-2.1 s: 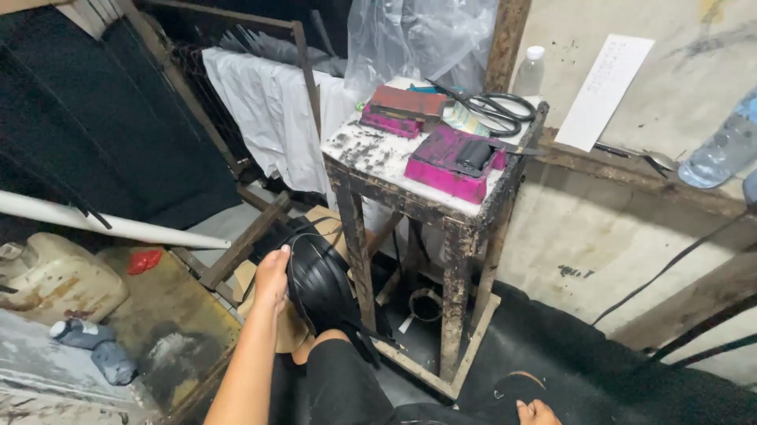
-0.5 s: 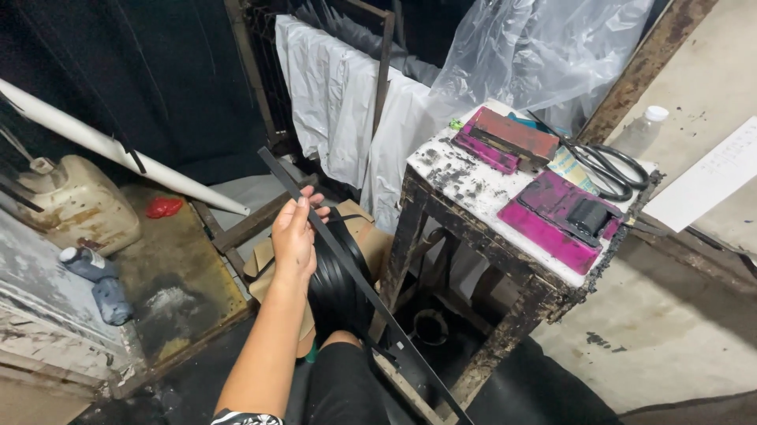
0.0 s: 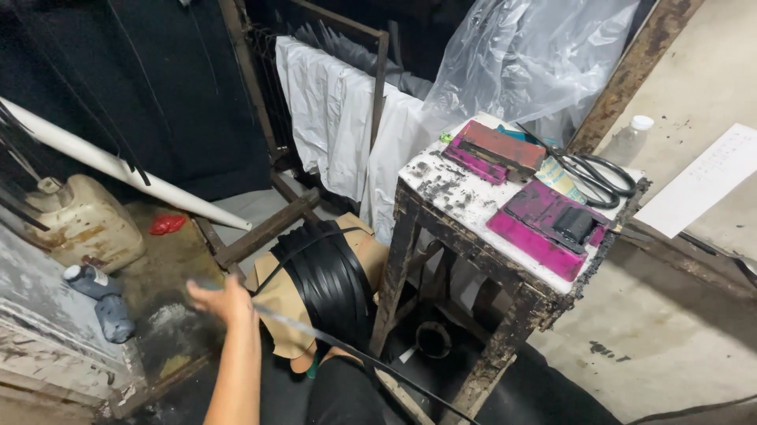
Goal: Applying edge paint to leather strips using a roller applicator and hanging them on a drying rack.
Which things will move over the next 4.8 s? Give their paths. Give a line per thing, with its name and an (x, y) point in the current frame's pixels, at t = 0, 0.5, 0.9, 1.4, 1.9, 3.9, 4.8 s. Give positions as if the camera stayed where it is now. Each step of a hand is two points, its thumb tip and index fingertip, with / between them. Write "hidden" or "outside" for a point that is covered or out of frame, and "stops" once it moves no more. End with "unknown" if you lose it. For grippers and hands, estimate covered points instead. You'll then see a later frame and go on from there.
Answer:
black leather strip: (349, 349) outside (495, 423) (486, 373) (546, 250) (486, 134) (486, 139)
left hand: (238, 275)/(189, 282) outside (467, 419)/(464, 417) (398, 332)/(402, 327) (425, 240)/(425, 235) (393, 135)/(398, 117) (431, 130)/(431, 121)

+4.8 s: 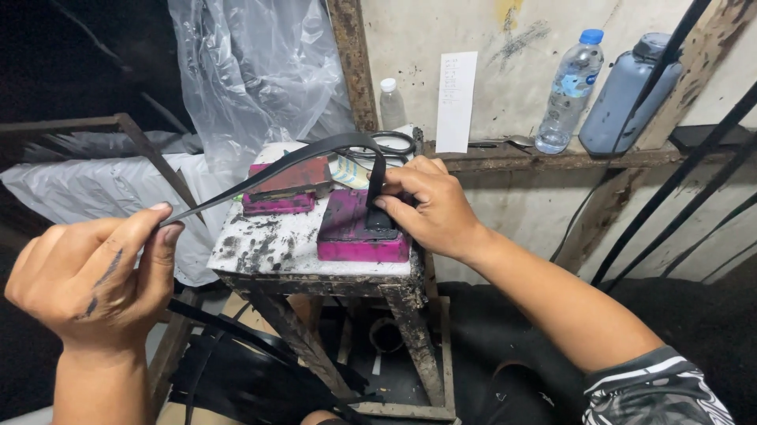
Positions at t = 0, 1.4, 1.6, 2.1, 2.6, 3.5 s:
black leather strip: (237, 189) (185, 220) (209, 239) (204, 251) (213, 243) (392, 199)
left hand: (167, 221)/(165, 209) (131, 232)/(131, 220) (169, 245)/(173, 227) (336, 210)/(340, 197) (355, 204)/(358, 197) (357, 202)/(357, 195)
right hand: (379, 200)/(380, 184) (368, 205)/(352, 200) (370, 205)/(352, 200) (371, 202)/(363, 200) (392, 199)/(383, 198) (482, 197)/(475, 195)

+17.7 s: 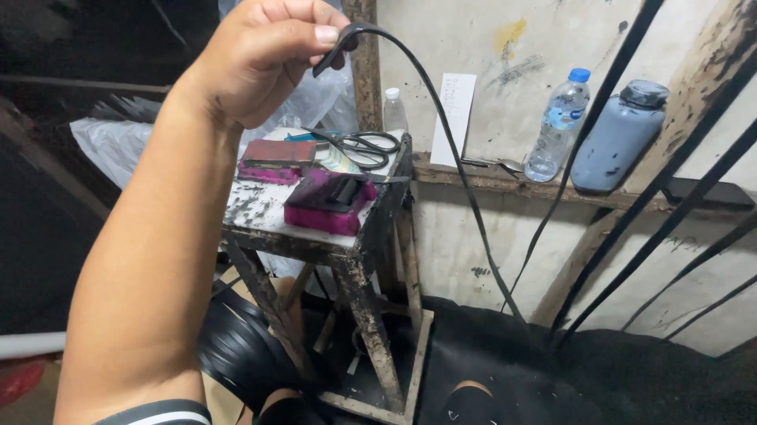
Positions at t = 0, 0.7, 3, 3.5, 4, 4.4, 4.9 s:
black leather strip: (483, 230) hidden (415, 228) (339, 204) (274, 176) (249, 177) (269, 189)

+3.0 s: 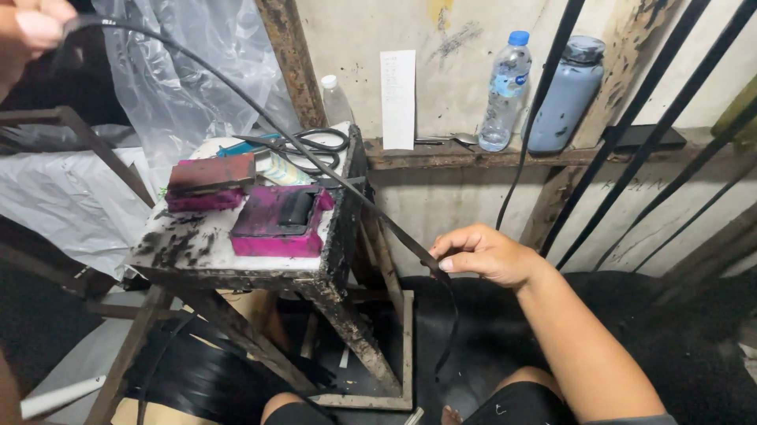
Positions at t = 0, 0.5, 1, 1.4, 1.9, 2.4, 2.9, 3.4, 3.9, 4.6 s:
black leather strip: (384, 221) (300, 211) (221, 194) (191, 200) (218, 209) (275, 208) (300, 207) (324, 205) (365, 205) (470, 198)
right hand: (442, 269)/(434, 262) (404, 236)/(385, 229) (346, 205)/(319, 196) (317, 206)/(293, 194) (344, 212)/(320, 196) (409, 212)/(388, 201) (432, 211)/(411, 203) (466, 206)/(447, 200) (518, 209)/(497, 203) (632, 199)/(621, 192)

